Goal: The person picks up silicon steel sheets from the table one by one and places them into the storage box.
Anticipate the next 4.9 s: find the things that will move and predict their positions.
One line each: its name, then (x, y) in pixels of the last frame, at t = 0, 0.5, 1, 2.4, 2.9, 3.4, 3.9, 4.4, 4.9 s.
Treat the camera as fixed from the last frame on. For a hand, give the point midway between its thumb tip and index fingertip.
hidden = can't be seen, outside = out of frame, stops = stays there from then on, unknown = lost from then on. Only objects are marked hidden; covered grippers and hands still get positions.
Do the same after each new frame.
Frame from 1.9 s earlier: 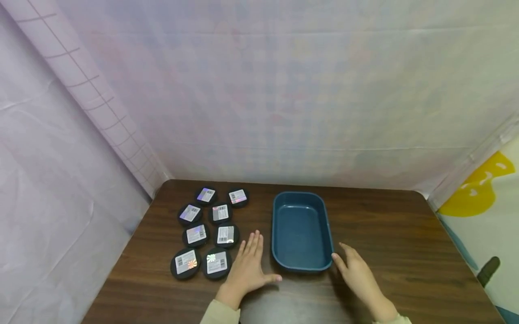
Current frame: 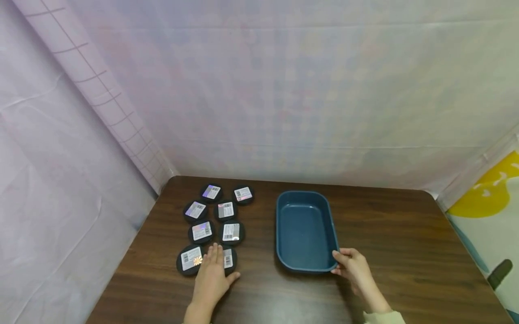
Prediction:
round black silicon steel sheet with barcode label: (225, 259) (225, 258) (227, 260) (244, 259) (250, 252) (261, 248) (273, 247) (285, 246) (295, 247)
left hand: (228, 259) (225, 258) (227, 260) (244, 256) (250, 249) (261, 246) (273, 245) (286, 245) (295, 246)

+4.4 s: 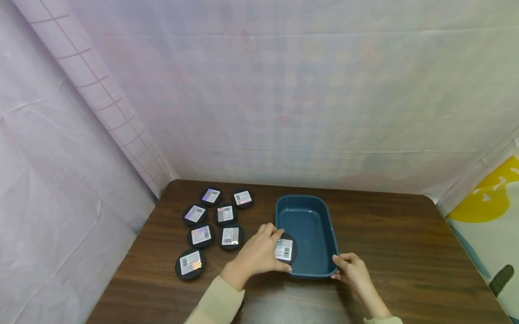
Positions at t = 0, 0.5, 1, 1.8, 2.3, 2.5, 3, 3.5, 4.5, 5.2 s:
round black silicon steel sheet with barcode label: (283, 249) (293, 250) (297, 251) (300, 253) (302, 256) stops
left hand: (285, 248) (294, 249) (297, 250) (300, 252) (302, 255) (302, 256) (302, 258) stops

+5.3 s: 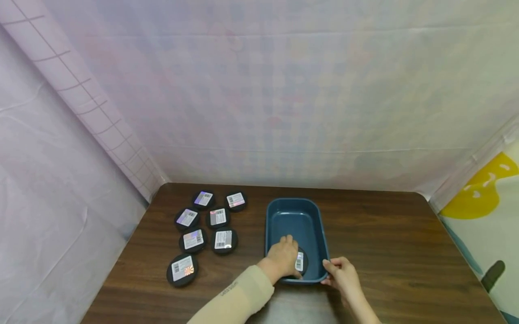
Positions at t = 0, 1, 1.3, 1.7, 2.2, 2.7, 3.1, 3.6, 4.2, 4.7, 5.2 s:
left hand: (295, 263) (297, 262) (300, 256) (303, 252) (300, 249) (286, 244) (279, 241) (265, 238) (246, 240) (228, 236) (214, 243)

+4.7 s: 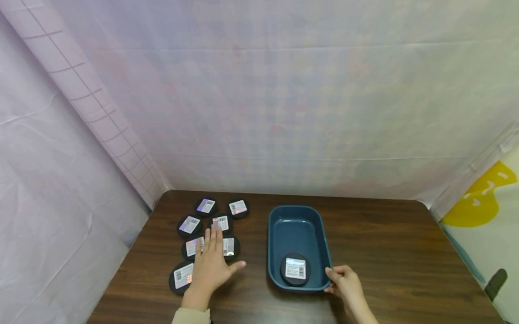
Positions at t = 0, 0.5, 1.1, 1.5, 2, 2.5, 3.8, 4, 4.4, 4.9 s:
round black silicon steel sheet with barcode label: (182, 276) (182, 276) (182, 276) (182, 276) (182, 276) (187, 275) (189, 273) (190, 274) (192, 275) (194, 273)
left hand: (230, 243) (216, 250) (200, 258) (193, 265) (189, 272) (189, 272) (189, 273) (190, 273) (192, 273) (194, 271)

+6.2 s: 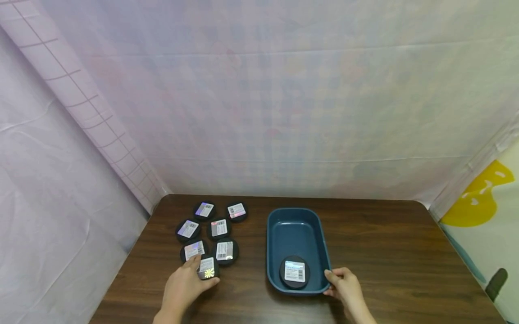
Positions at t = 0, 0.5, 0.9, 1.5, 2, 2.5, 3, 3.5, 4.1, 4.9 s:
round black silicon steel sheet with barcode label: (205, 268) (210, 267) (214, 263) (224, 259) (233, 257) (245, 258) (256, 259) (266, 261) (282, 257) (291, 256)
left hand: (207, 267) (212, 265) (216, 262) (227, 258) (234, 256) (247, 257) (257, 259) (267, 258) (282, 254) (291, 255)

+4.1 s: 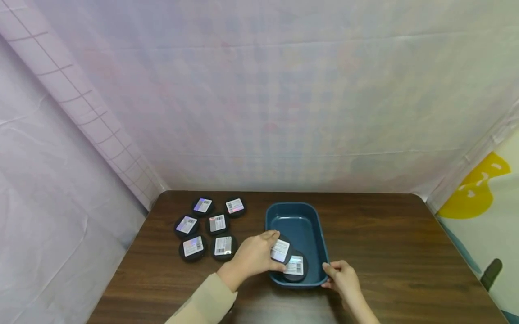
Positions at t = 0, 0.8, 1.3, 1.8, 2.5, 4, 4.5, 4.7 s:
round black silicon steel sheet with barcode label: (280, 251) (290, 250) (294, 258) (296, 262) hidden (296, 264) stops
left hand: (280, 249) (289, 249) (294, 257) (296, 261) unknown

